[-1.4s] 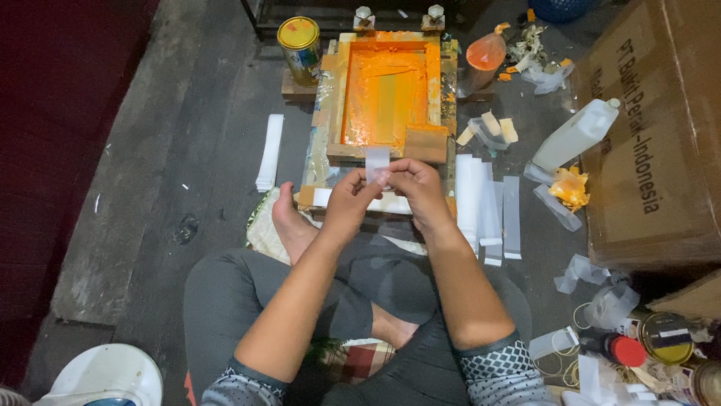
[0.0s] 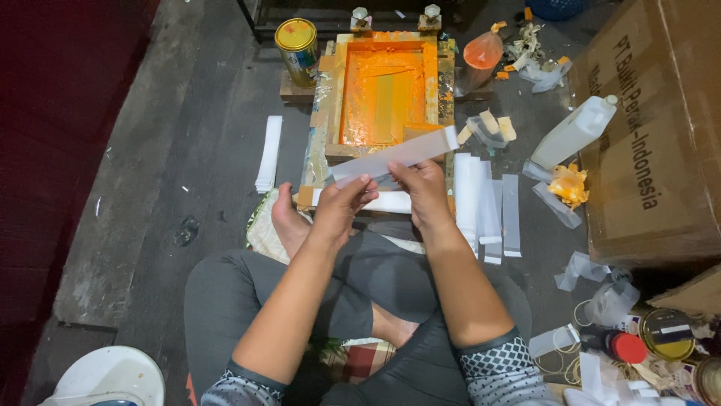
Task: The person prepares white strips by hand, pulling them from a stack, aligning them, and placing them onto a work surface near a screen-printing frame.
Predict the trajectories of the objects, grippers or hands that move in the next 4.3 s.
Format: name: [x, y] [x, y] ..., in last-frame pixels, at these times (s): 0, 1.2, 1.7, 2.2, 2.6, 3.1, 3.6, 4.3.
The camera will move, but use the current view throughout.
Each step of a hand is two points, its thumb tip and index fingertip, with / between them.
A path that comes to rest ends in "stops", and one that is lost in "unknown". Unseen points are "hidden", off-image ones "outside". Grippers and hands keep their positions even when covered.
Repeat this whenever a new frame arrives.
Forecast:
translucent white strip: [394, 156] [369, 161] [357, 162] [356, 170] [358, 177] [389, 166] [393, 176] [315, 201]
left hand: [368, 177]/[370, 179] [359, 170]/[361, 171] [359, 169]/[363, 173] [373, 176]/[375, 179] [371, 173]/[373, 173] [394, 197]/[393, 197] [379, 220]/[381, 219] [292, 246]/[292, 230]
right hand: [387, 161]/[395, 159] [398, 158]/[404, 159] [403, 155]/[407, 157] [392, 162]/[399, 144] [369, 187]/[374, 179] [394, 164]/[394, 168] [412, 151]/[411, 152] [334, 174]/[339, 166]

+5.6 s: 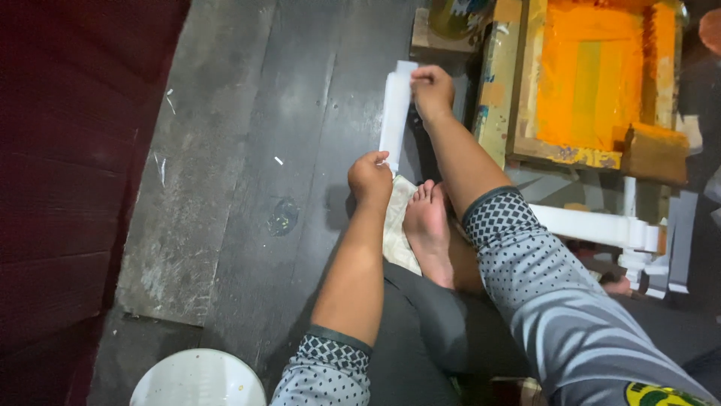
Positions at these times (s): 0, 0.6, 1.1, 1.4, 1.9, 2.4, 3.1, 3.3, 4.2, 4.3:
left hand: [381, 167]/[387, 155] [380, 168]/[385, 157] [388, 168]/[385, 165] [404, 170]/[377, 151] [401, 168]/[381, 150] [407, 164]/[380, 149] [535, 255]/[522, 212] [558, 277]/[557, 236] [545, 245]/[550, 217] [550, 246]/[554, 216]
right hand: [419, 85]/[412, 77] [408, 92]/[404, 84] [396, 92]/[411, 75] [377, 106]/[404, 67] [378, 104]/[398, 76] [406, 79]/[423, 52] [644, 175]/[693, 120] outside [658, 265]/[647, 233] [657, 264]/[646, 234]

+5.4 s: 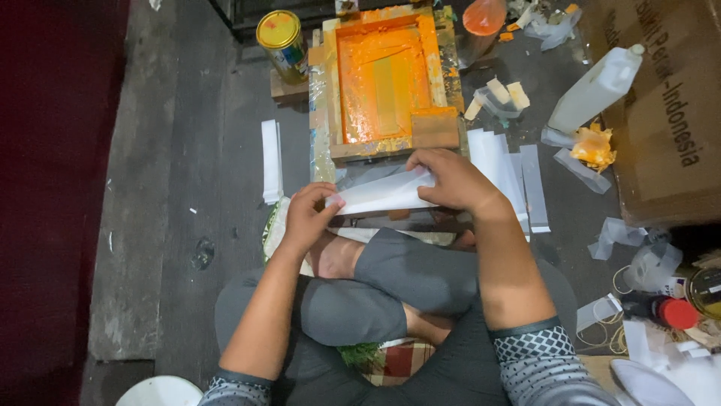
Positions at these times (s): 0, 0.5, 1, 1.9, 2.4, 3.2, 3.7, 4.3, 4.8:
translucent white strip: [383, 188] [360, 168] [367, 163] [353, 163] [330, 190] [368, 161] [382, 157] [397, 174] [405, 180]
left hand: [341, 203]/[338, 195] [322, 175]/[317, 173] [320, 173]/[316, 172] [331, 173]/[329, 157] [342, 180]/[353, 160] [315, 167]/[333, 151] [324, 169]/[342, 156] [339, 172]/[358, 182] [363, 186]/[371, 195]
right hand: [420, 190]/[411, 169] [404, 166]/[420, 124] [407, 158]/[412, 138] [400, 158]/[407, 149] [371, 186]/[376, 176] [414, 148]/[423, 141] [424, 138]/[426, 126] [368, 176]/[359, 154] [363, 181]/[352, 178]

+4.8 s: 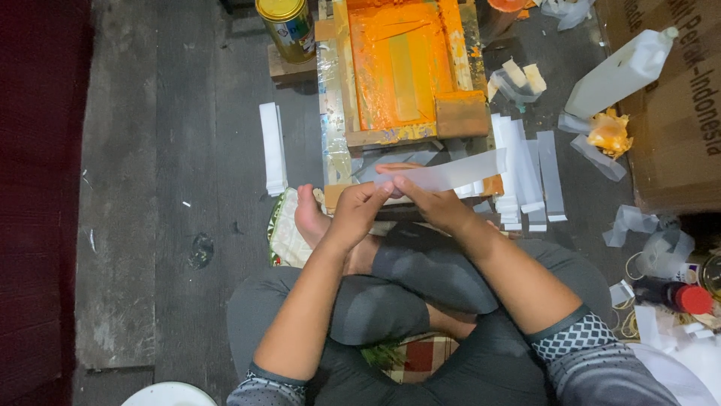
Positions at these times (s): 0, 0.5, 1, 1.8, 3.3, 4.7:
translucent white strip: [442, 176] [408, 155] [389, 149] [390, 147] [403, 151] [377, 179]
left hand: [395, 183]/[402, 193] [353, 163]/[358, 168] [331, 158]/[330, 159] [334, 158]/[328, 153] [349, 166]/[340, 164] [365, 188]/[372, 177]
right hand: [398, 178]/[381, 173] [431, 151]/[415, 141] [436, 137]/[436, 131] [447, 130]/[449, 125] [439, 133]/[439, 132] [431, 183]/[435, 177]

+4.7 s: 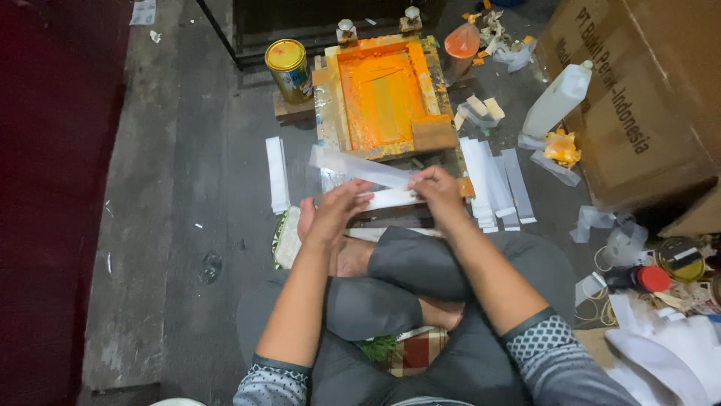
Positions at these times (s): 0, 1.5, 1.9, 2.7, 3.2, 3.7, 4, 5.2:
translucent white strip: [366, 170] [371, 180] [379, 144] [387, 101] [391, 97] [391, 97] hidden hidden
wooden screen-printing frame with orange ink: [384, 97] [383, 89] [383, 41] [384, 33] [387, 39] [387, 79] [390, 87] [386, 89]
wooden squeegee: [434, 133] [434, 120] [436, 37] [435, 32] [435, 51] [432, 114] [429, 127] [396, 94]
left hand: [358, 184]/[363, 179] [374, 225]/[376, 215] [371, 191]/[369, 178] [387, 164]/[391, 144] [372, 171]/[368, 150] [366, 211]/[355, 179] [361, 211]/[356, 174] [354, 199]/[354, 197]
right hand: [411, 181]/[414, 177] [423, 144]/[423, 120] [420, 56]/[427, 28] [422, 47]/[428, 19] [421, 71]/[431, 35] [424, 136]/[417, 97] [421, 151]/[413, 115] [393, 94]/[384, 90]

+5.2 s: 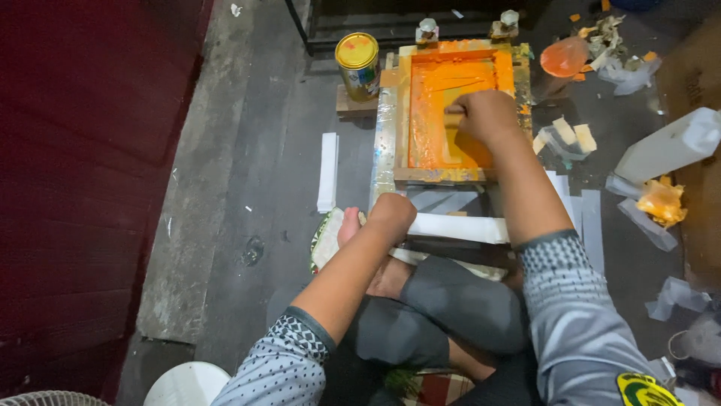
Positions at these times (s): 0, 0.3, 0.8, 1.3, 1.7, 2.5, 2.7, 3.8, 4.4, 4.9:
wooden squeegee: [467, 115] [461, 110] [459, 159] [448, 108] [455, 152] [456, 111] [452, 153] [457, 159] [453, 111] [452, 154]
right hand: [464, 119]/[455, 111] [453, 128]/[443, 107] [455, 172]/[445, 163] [441, 121]/[432, 95] [451, 166]/[438, 148] [441, 126]/[444, 106] [441, 164]/[443, 156] [448, 169]/[449, 167] [442, 126]/[441, 105] [443, 151]/[451, 163]

